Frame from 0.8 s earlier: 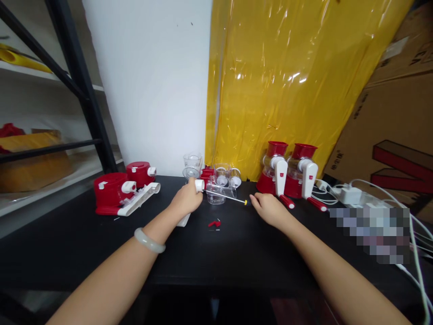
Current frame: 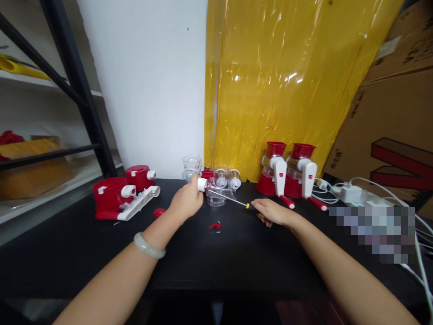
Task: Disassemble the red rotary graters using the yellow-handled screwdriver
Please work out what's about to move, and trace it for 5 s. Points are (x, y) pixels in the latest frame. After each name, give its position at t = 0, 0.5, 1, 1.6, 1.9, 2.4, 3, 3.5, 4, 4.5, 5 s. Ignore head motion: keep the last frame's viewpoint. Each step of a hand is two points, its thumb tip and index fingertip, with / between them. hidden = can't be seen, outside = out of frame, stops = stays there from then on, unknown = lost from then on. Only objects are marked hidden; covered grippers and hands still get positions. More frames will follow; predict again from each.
right hand: (250, 202)/(256, 212) (249, 199)/(258, 206) (249, 199)/(259, 201) (252, 194)/(259, 211) (254, 192)/(263, 204) (251, 194)/(257, 205) (250, 196)/(257, 211) (248, 201)/(257, 208) (251, 196)/(257, 214) (248, 201)/(256, 211) (248, 206)/(252, 209)

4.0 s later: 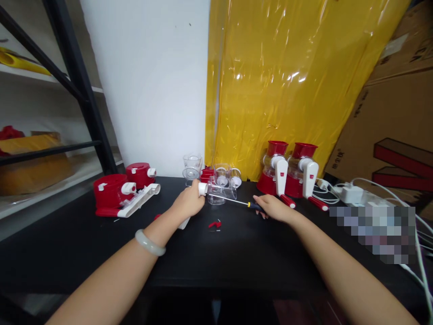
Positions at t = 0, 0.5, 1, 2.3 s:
right hand: (252, 196)/(258, 213) (249, 201)/(256, 211) (248, 206)/(253, 209) (252, 210)/(250, 203)

